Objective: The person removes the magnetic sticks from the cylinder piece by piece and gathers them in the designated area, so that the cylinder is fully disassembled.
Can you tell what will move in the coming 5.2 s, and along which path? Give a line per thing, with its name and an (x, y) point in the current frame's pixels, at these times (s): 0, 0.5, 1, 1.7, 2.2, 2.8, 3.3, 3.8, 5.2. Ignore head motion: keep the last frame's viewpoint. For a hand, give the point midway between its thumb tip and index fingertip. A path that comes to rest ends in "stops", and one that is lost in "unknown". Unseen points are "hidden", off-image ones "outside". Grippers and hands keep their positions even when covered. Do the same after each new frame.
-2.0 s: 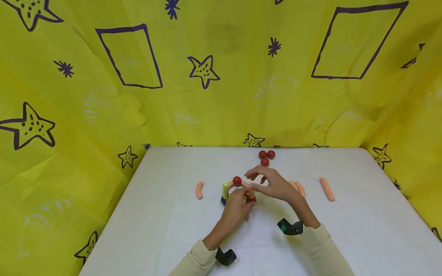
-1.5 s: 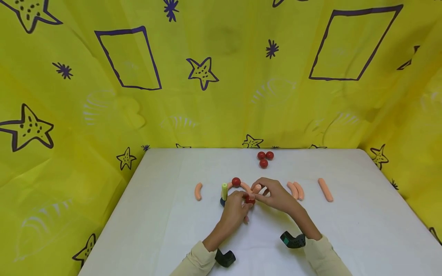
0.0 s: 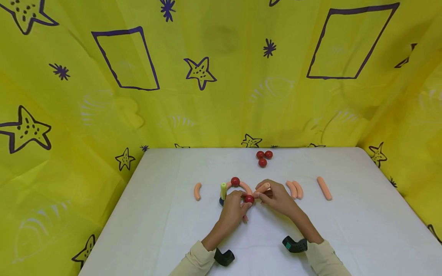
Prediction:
straight peach stick: (262, 189) (272, 180) (311, 173) (333, 186) stops
left hand: (253, 200) (253, 201) (253, 201) (253, 200) (253, 200) (253, 200) (253, 200) (257, 193) (228, 202)
right hand: (260, 194) (273, 182) (315, 172) (338, 187) (338, 188) (339, 186) (347, 182) (328, 166) (224, 193)

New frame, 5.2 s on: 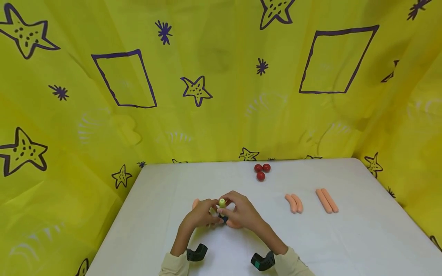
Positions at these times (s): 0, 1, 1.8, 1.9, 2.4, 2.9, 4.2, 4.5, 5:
straight lime green stick: (222, 205) (232, 207) (234, 205) (234, 204) (240, 197) (258, 187) (336, 189) (334, 193) (332, 194)
right hand: (221, 207) (230, 212) (232, 208) (233, 208) (239, 201) (260, 187) (342, 190) (342, 196) (341, 197)

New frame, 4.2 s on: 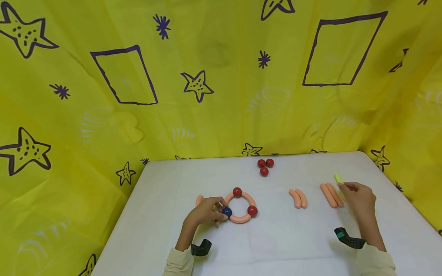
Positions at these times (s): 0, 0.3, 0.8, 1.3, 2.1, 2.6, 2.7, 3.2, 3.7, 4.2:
straight lime green stick: (340, 184) (339, 189) (336, 189) (338, 192) stops
left hand: (230, 215) (230, 214) (230, 214) (230, 214) (230, 214) (230, 208) (231, 206) (245, 216) (249, 220) (249, 220)
right hand: (347, 185) (347, 191) (346, 192) (349, 192) (349, 188) (308, 181) (293, 185) (258, 208) (254, 213) (254, 213)

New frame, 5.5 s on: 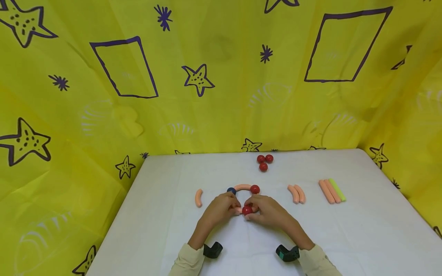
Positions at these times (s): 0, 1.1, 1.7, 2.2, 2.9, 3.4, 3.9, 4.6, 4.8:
blue ball: (231, 192) (233, 191) (237, 191) (247, 196) (247, 196) (247, 195) (249, 194) stops
red ball: (255, 189) (255, 189) (262, 195) (265, 216) (265, 217) stops
red ball: (247, 210) (249, 210) (246, 214) (239, 218) stops
curved peach stick: (238, 209) (233, 207) (233, 205) (236, 201) (236, 200) (236, 200) (236, 201) (204, 186) (194, 188)
curved peach stick: (242, 187) (244, 186) (250, 190) (257, 199) hidden hidden hidden hidden hidden
curved peach stick: hidden (258, 204) (258, 211) (254, 225) (252, 225) stops
left hand: (244, 211) (233, 203) (234, 202) (237, 202) (239, 203) (240, 202) (238, 203) (210, 185) (199, 188)
right hand: (248, 213) (255, 191) (260, 197) (266, 204) (252, 194) (249, 196) (251, 195) stops

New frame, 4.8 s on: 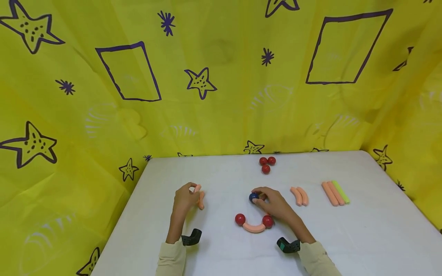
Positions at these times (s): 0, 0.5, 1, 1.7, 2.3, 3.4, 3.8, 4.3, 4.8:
blue ball: (253, 197) (254, 197) (254, 198) (254, 198) (247, 203) (243, 203) (242, 204) (239, 203) (238, 200)
red ball: (240, 219) (240, 219) (240, 219) (240, 219) (243, 229) (245, 235) stops
curved peach stick: (196, 190) (195, 197) stops
curved peach stick: hidden hidden hidden (264, 206) (258, 204) (253, 206) stops
curved peach stick: (253, 229) (254, 229) (254, 228) (253, 229) (259, 233) stops
left hand: (202, 190) (199, 194) (197, 194) (219, 187) (242, 202) (249, 206) (247, 205) (244, 204) (243, 200)
right hand: (256, 198) (257, 198) (257, 198) (265, 204) (259, 205) (254, 206) stops

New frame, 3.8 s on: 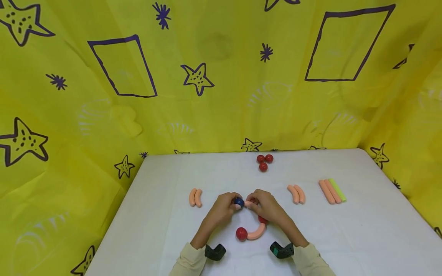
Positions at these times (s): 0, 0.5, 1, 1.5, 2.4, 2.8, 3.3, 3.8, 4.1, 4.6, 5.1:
blue ball: (239, 202) (236, 201) (235, 198) (232, 193) (246, 166) (248, 163) stops
red ball: (263, 219) (264, 217) (264, 217) (264, 217) (264, 218) (264, 217) (264, 217) (264, 217) (264, 218) (263, 216) (260, 204)
red ball: (242, 234) (242, 231) (241, 231) (241, 231) (241, 232) (242, 232) (242, 232) (242, 232) (242, 232) (241, 232) (255, 232)
curved peach stick: (257, 234) (258, 232) (257, 232) (257, 232) (257, 232) (258, 233) (258, 232) (258, 232) (258, 232) (257, 232) (265, 223)
left hand: (244, 203) (241, 203) (240, 199) (238, 194) (251, 167) (253, 164) (255, 163) (253, 163) (251, 163) (250, 172) (250, 186)
right hand: (250, 204) (251, 203) (251, 203) (251, 204) (252, 203) (253, 204) (254, 203) (252, 203) (252, 203) (261, 213) (258, 207)

